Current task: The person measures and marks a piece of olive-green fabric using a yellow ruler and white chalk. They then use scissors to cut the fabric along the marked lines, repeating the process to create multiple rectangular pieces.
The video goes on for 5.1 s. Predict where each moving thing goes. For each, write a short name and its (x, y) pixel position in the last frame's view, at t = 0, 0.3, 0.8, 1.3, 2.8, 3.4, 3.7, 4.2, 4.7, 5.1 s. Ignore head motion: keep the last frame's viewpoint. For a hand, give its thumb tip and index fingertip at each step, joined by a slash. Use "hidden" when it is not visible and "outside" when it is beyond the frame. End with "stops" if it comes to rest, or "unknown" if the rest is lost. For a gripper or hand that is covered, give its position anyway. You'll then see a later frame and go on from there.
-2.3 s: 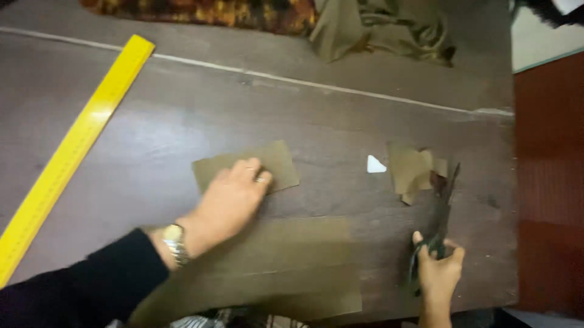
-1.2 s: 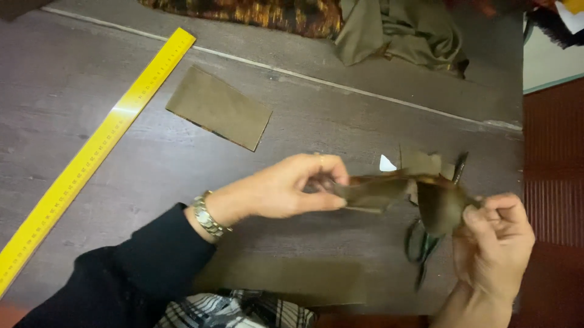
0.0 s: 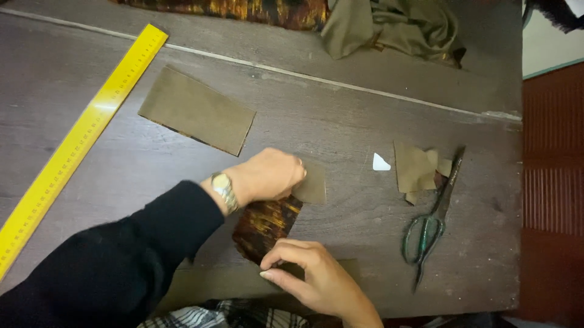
olive fabric strip with patterned reverse: (278, 211) (278, 215) (296, 193) (321, 190) (283, 187) (267, 190) (264, 193) (273, 190) stops
left hand: (290, 181)/(287, 181) (295, 198)/(301, 184) (315, 161)/(313, 163) (303, 190)/(311, 183) (339, 151)/(330, 153) (238, 188)/(226, 186) (228, 185)/(220, 181) (235, 182)/(228, 177) (230, 187)/(228, 174) (232, 186)/(230, 174)
right hand: (263, 271)/(262, 273) (265, 264)/(266, 265) (285, 237)/(287, 236) (357, 185)/(360, 177) (285, 214)/(284, 218) (290, 186)/(289, 182) (303, 173)/(307, 174) (314, 168)/(318, 170) stops

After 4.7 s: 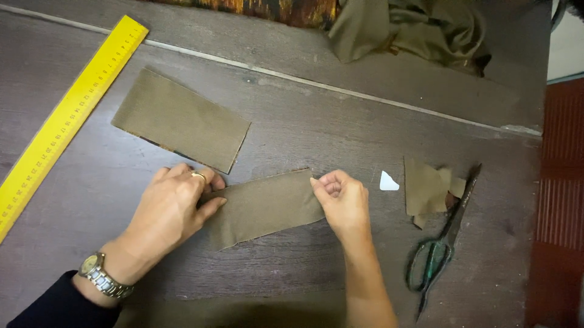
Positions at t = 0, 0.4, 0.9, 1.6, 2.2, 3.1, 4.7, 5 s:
yellow ruler: (53, 137) (53, 137) (53, 137) (53, 137) (53, 137) (67, 140) (112, 199) (147, 228)
white triangular chalk: (388, 182) (388, 182) (388, 182) (388, 182) (388, 182) (389, 177) (383, 182) (344, 193)
left hand: (219, 206)/(217, 191) (222, 205)/(219, 191) (223, 205)/(218, 190) (237, 231)/(251, 213) (243, 230)/(259, 209) (40, 212)/(44, 214) (94, 212)/(105, 192) (154, 229)/(167, 213)
right hand: (315, 183)/(320, 186) (317, 181)/(321, 185) (319, 179)/(327, 180) (324, 197)/(314, 192) (367, 195)/(354, 189) (389, 182)/(398, 179) (379, 184)/(389, 183) (344, 197)/(342, 190)

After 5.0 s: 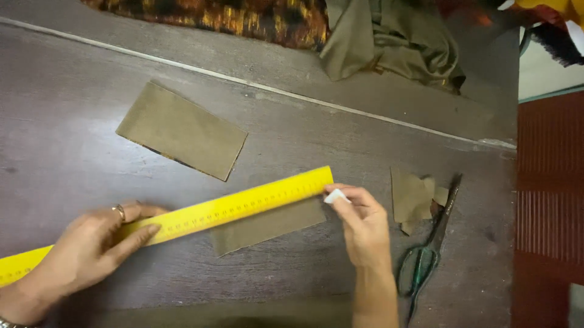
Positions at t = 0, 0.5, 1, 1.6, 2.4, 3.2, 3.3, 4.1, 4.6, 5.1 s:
yellow ruler: (146, 231) (124, 221) (131, 221) (128, 225) (101, 233) (129, 223) (137, 220) (132, 220) (106, 273) (116, 274)
white triangular chalk: (336, 197) (358, 183) (360, 186) (356, 186) (341, 186) (321, 186) (318, 186) (336, 208) (334, 216) (333, 216)
left hand: (153, 232)/(166, 217) (166, 211)/(179, 185) (179, 214)/(193, 192) (180, 212)/(195, 192) (183, 211)/(198, 192) (183, 213)/(196, 193) (184, 213)/(194, 195) (161, 215)/(172, 193) (189, 242)/(201, 231) (191, 244)/(203, 235)
right hand: (335, 200)/(333, 194) (356, 185)/(357, 181) (361, 187)/(363, 184) (356, 187)/(357, 184) (342, 189)/(345, 184) (323, 190)/(322, 185) (321, 188)/(319, 184) (338, 212)/(337, 206) (335, 222)/(340, 214) (335, 221)/(340, 214)

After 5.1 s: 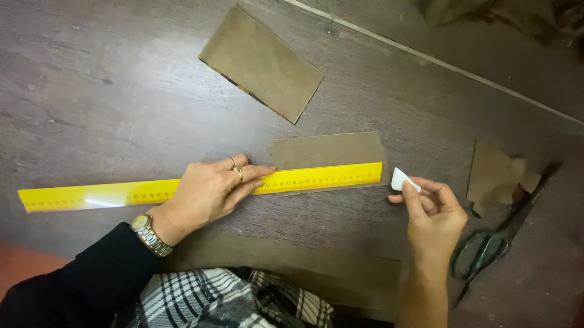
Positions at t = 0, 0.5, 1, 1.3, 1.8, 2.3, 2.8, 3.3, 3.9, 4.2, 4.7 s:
yellow ruler: (201, 189) (198, 188) (223, 191) (225, 191) (244, 28) (397, 162) (402, 166) (401, 162) (403, 159) stops
white triangular chalk: (402, 180) (400, 181) (391, 178) (388, 175) (454, 167) (443, 175) (441, 175) (433, 174) (428, 172) (405, 175) (389, 136)
left hand: (258, 181)/(268, 175) (259, 182)/(270, 176) (257, 188)/(263, 172) (257, 187)/(262, 173) (240, 12)/outside (376, 153)/(364, 142) (380, 157)/(364, 144) (376, 156)/(364, 145) (379, 153)/(364, 141) stops
right hand: (404, 186)/(411, 180) (402, 186)/(409, 181) (393, 181)/(391, 180) (389, 180)/(389, 181) (452, 177)/(457, 172) (447, 185)/(450, 183) (445, 185)/(447, 182) (438, 184)/(441, 179) (430, 181)/(431, 175) (403, 185)/(405, 176) (391, 143)/(390, 141)

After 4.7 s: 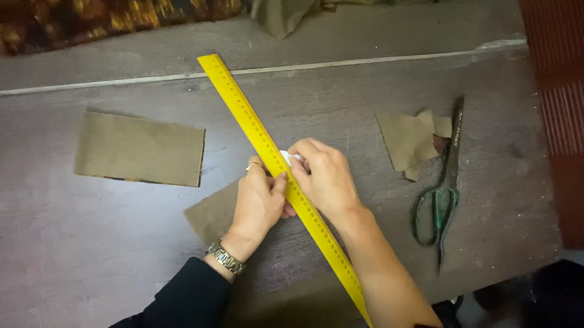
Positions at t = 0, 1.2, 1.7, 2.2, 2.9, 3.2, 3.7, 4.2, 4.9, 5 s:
yellow ruler: (287, 182) hidden (76, 212) (83, 211) stops
green-handled scissors: (445, 187) (446, 186) (412, 220) (384, 236) (343, 259) (344, 259) (343, 258) (324, 235) (438, 172) (447, 169)
white triangular chalk: (287, 157) (344, 171) stops
wide folded olive fabric piece: (140, 149) (140, 149) (140, 149) (140, 149) (140, 149) (140, 149) (140, 149) (140, 149) (140, 149) (146, 126)
olive fabric strip with patterned reverse: (235, 202) (235, 202) (235, 202) (235, 202) (245, 202) (246, 202) (245, 202) (245, 201) (172, 181) (143, 172)
right hand: (295, 161)/(292, 160) (437, 216)/(463, 192) (407, 238)/(409, 241) unknown

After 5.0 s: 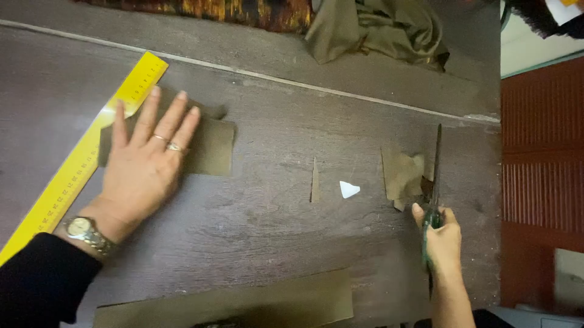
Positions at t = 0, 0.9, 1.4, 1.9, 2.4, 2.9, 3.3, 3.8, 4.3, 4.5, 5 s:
green-handled scissors: (433, 210) (441, 184) (408, 206) stops
wide folded olive fabric piece: (187, 108) (174, 109) (146, 69) (120, 31) stops
olive fabric strip with patterned reverse: (172, 149) (158, 124) (120, 77) stops
long olive fabric strip with patterned reverse: (226, 303) (226, 303) (226, 303) (218, 248) (273, 247) (251, 235) (259, 235) (266, 212) (249, 223) (256, 217) (252, 213)
left hand: (189, 151)/(204, 115) (173, 165)/(170, 134) (154, 321)/(149, 290) (112, 238)/(105, 227) (277, 233)/(265, 222) (229, 234)/(239, 240) (190, 247)/(210, 237) (218, 242)/(212, 234) (252, 236)/(259, 198) (229, 228)/(228, 209) (203, 218)/(206, 201)
right hand: (413, 206)/(423, 219) (416, 192)/(443, 190) (397, 222)/(419, 207) (335, 255)/(338, 249) (402, 249)/(408, 215) outside/(247, 325) (261, 230)/(257, 216) (293, 189)/(299, 167) (273, 219)/(277, 203) (294, 197)/(296, 188) (296, 192)/(302, 189)

